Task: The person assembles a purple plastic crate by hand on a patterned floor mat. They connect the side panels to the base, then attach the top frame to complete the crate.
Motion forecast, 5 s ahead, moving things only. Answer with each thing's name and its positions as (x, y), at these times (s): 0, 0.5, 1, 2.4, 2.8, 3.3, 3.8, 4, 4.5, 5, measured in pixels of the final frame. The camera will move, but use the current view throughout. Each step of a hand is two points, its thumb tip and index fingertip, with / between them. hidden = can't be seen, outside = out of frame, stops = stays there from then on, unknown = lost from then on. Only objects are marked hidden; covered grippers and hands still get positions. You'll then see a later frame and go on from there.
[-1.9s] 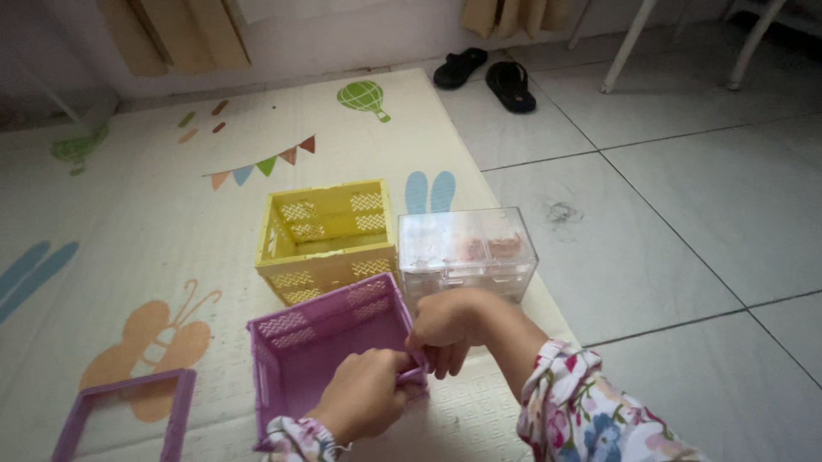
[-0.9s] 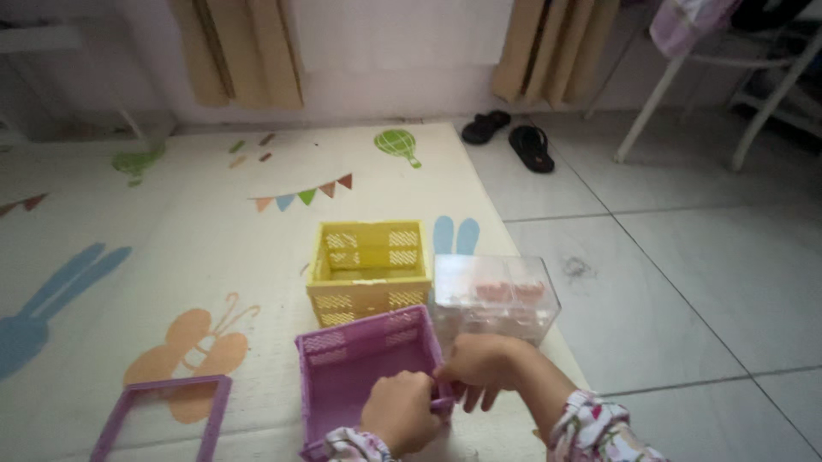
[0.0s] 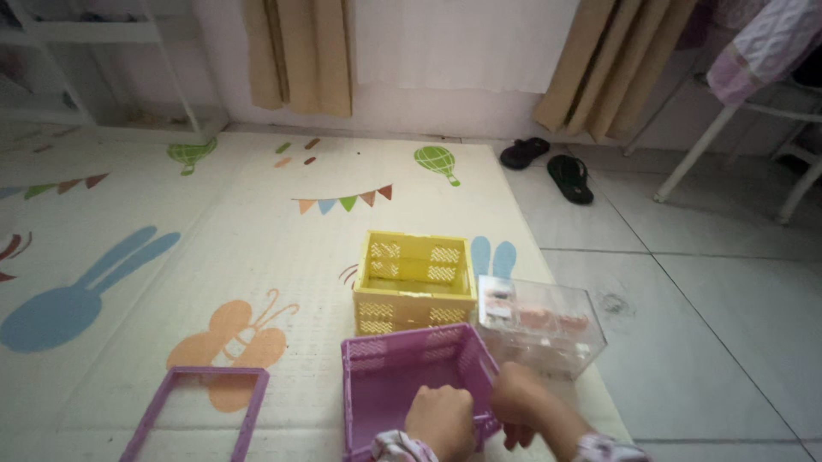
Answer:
purple plastic crate: (414, 393) (412, 387) (406, 387) (404, 404) (404, 404) (404, 404) (420, 360) (420, 353) (418, 357) (410, 365)
purple rectangular top frame: (197, 421) (197, 421) (197, 421) (225, 432) (303, 326) (421, 320) (418, 351) (420, 347) (420, 353) (421, 364)
left hand: (468, 427)/(457, 419) (468, 442)/(456, 427) (467, 440)/(460, 425) (191, 410)/(189, 392) (281, 273)/(282, 263) (359, 301)/(349, 293) (356, 323)/(346, 329) (356, 321)/(348, 325) (350, 332)/(342, 329) (369, 340)/(334, 307)
right hand: (501, 404)/(504, 418) (470, 380)/(486, 410) (472, 383)/(475, 413) (280, 431)/(304, 371) (382, 283)/(379, 278) (487, 288)/(497, 285) (483, 331)/(493, 334) (484, 329)/(493, 333) (481, 336)/(489, 329) (444, 327)/(448, 291)

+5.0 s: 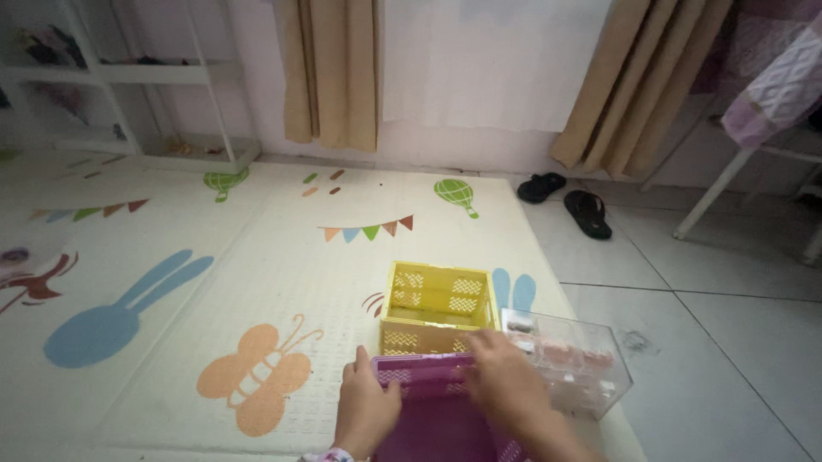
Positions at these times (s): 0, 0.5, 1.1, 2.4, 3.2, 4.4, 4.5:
left hand: (392, 383)/(359, 348) (383, 380)/(373, 361) (386, 381)/(384, 373) (448, 372)/(450, 364) (517, 443)/(509, 448) (494, 461)/(490, 451) (492, 449)/(489, 448)
right hand: (467, 373)/(470, 337) (426, 372)/(423, 371) (424, 370)/(428, 366) (470, 373)/(469, 364) (507, 411)/(510, 418) (500, 426)/(523, 447) (505, 432)/(530, 444)

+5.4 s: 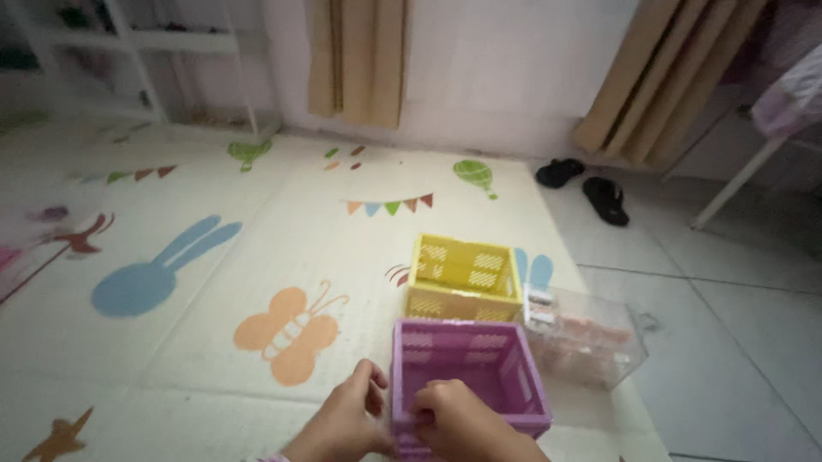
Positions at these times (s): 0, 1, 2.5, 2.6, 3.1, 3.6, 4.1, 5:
purple plastic crate: (465, 382) (455, 378) (465, 379) (466, 378) (461, 380) (453, 366) (457, 353) (450, 359)
purple rectangular top frame: (467, 371) (460, 366) (469, 372) (472, 369) (468, 371) (458, 351) (462, 340) (453, 348)
left hand: (396, 450)/(380, 396) (381, 445)/(385, 411) (399, 414)/(403, 359) (401, 413)/(408, 359) (418, 401)/(395, 339) (449, 403)/(449, 397) (452, 393)/(452, 386) (483, 410)/(482, 390)
right hand: (418, 429)/(413, 418) (410, 428)/(403, 403) (399, 360)/(404, 355) (399, 358)/(400, 357) (444, 375)/(440, 360) (497, 406)/(492, 402) (489, 392)/(486, 389) (532, 404)/(510, 394)

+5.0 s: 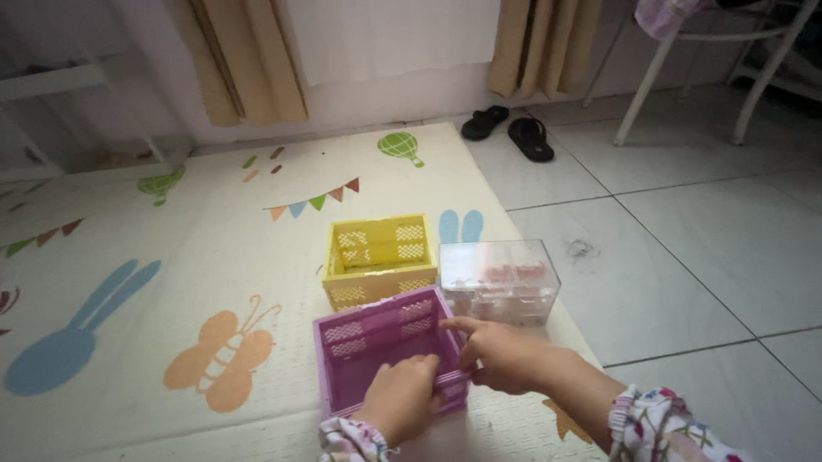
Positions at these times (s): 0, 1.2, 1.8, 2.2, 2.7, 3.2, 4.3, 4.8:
purple plastic crate: (389, 357) (384, 354) (376, 358) (382, 372) (346, 373) (329, 365) (380, 355) (384, 343)
purple rectangular top frame: (390, 345) (383, 347) (375, 351) (381, 365) (343, 360) (327, 348) (381, 341) (385, 330)
left hand: (433, 398)/(431, 377) (462, 389)/(452, 366) (450, 388)/(454, 347) (455, 324)/(437, 335) (430, 364)/(431, 357) (366, 408)/(373, 397) (327, 419)/(337, 414) (335, 408)/(340, 395)
right hand: (477, 378)/(455, 374) (465, 341)/(462, 359) (452, 349)/(459, 347) (457, 352)/(462, 356) (459, 361)/(446, 339) (397, 389)/(380, 382) (375, 419)/(374, 407) (364, 414)/(363, 398)

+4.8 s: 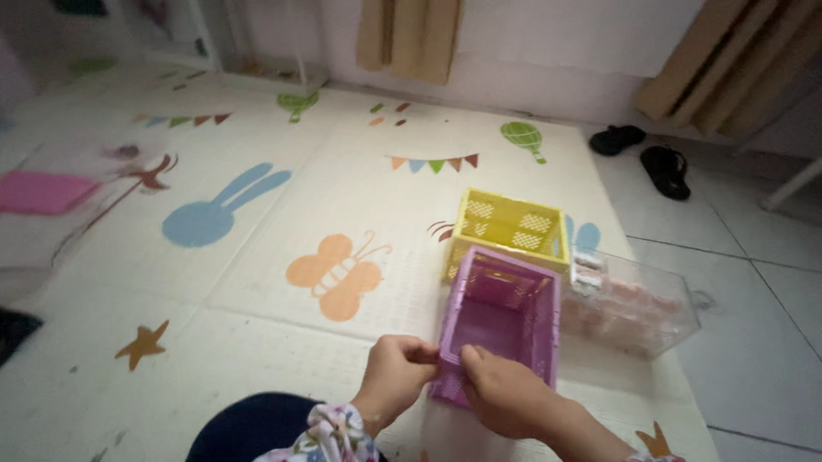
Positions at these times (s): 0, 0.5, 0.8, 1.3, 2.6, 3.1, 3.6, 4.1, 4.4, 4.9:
purple plastic crate: (501, 327) (501, 327) (497, 335) (496, 330) (512, 324) (510, 343) (512, 356) (510, 353) (507, 362) (517, 359)
purple rectangular top frame: (505, 314) (506, 317) (504, 325) (501, 320) (516, 312) (515, 330) (517, 344) (533, 341) stops
left hand: (435, 368)/(440, 357) (433, 385)/(445, 355) (423, 389)/(431, 379) (431, 384)/(434, 373) (468, 388)/(470, 348) (449, 331)/(452, 338) (460, 339)/(458, 352) (476, 364)/(473, 354) (462, 350)/(454, 329) (462, 352)/(450, 319)
right hand: (469, 384)/(468, 370) (457, 376)/(465, 368) (461, 398)/(466, 379) (470, 387)/(466, 378) (532, 395)/(511, 361) (485, 352)/(472, 345) (469, 331)/(470, 339) (498, 365)/(487, 353) (473, 340)/(473, 337) (473, 341)/(477, 326)

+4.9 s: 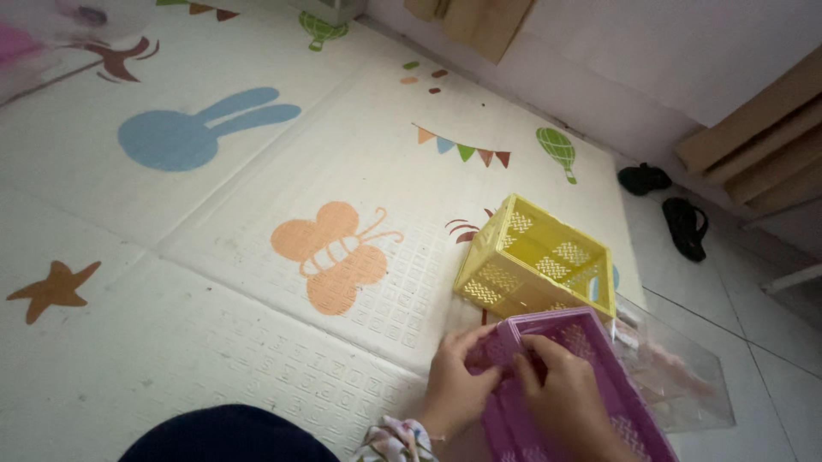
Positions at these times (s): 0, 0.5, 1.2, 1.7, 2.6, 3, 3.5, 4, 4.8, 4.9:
purple plastic crate: (565, 390) (586, 398) (565, 351) (561, 345) (557, 346) (548, 336) (541, 334) (540, 320) (512, 320) (507, 323)
purple rectangular top frame: (588, 382) (598, 394) (575, 337) (572, 331) (566, 330) (555, 321) (549, 317) (549, 302) (521, 301) (515, 305)
left hand: (504, 367)/(495, 327) (501, 353)/(494, 310) (510, 375)/(512, 363) (524, 379)/(517, 380) (501, 362)/(495, 359) (536, 332)/(531, 282) (536, 298)/(507, 240) (502, 293)/(487, 290) (469, 294)/(442, 280) (452, 299)/(439, 288)
right hand: (517, 359)/(522, 342) (513, 376)/(517, 378) (569, 403)/(572, 399) (585, 401)/(580, 393) (582, 392)/(576, 393) (590, 354)/(627, 315) (588, 356)/(622, 314) (599, 347)/(597, 336) (578, 349)/(585, 322) (567, 348)/(574, 320)

